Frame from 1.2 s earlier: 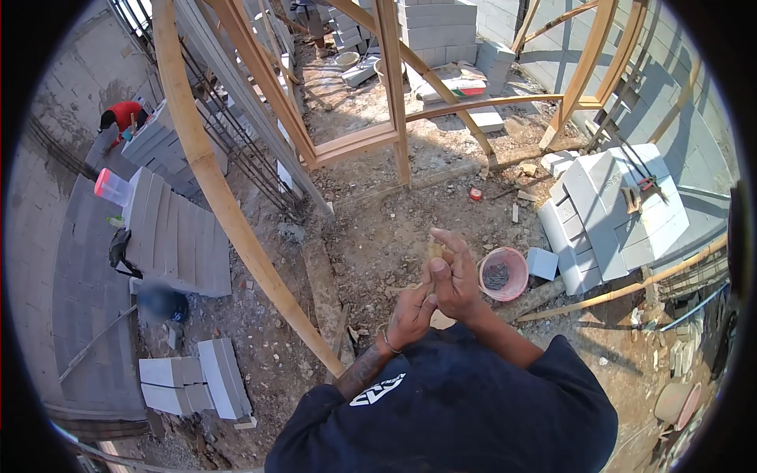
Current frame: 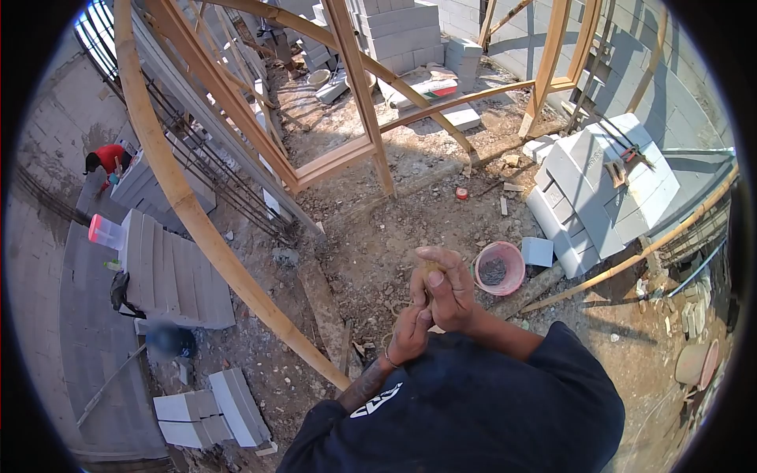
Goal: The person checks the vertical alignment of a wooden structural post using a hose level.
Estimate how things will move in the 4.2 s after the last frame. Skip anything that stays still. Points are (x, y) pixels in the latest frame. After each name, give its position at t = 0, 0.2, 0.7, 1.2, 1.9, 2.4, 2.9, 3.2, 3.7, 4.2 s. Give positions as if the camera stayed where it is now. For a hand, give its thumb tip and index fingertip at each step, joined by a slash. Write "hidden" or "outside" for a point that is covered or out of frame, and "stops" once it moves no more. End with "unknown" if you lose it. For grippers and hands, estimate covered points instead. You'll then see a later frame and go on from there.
translucent yellowish hose level: (431, 277) (435, 265) (432, 268) (430, 260) (417, 287) (423, 305) (371, 325) (355, 322) (446, 251) (491, 297)
left hand: (427, 312)/(432, 313) (429, 306)/(434, 312) (432, 301)/(437, 305) (433, 301)/(438, 303) (424, 304)/(428, 310) (423, 307)/(426, 317) (373, 331)/(386, 328) (368, 329)/(372, 321) (413, 303)/(413, 294) (454, 331)/(460, 319)
right hand: (436, 279)/(418, 253) (444, 262)/(426, 236) (442, 259)/(427, 231) (426, 266)/(421, 241) (413, 257)/(400, 227) (427, 252)/(415, 227) (339, 267)/(334, 253) (310, 248)/(304, 237) (555, 91)/(545, 73) (658, 94)/(653, 75)

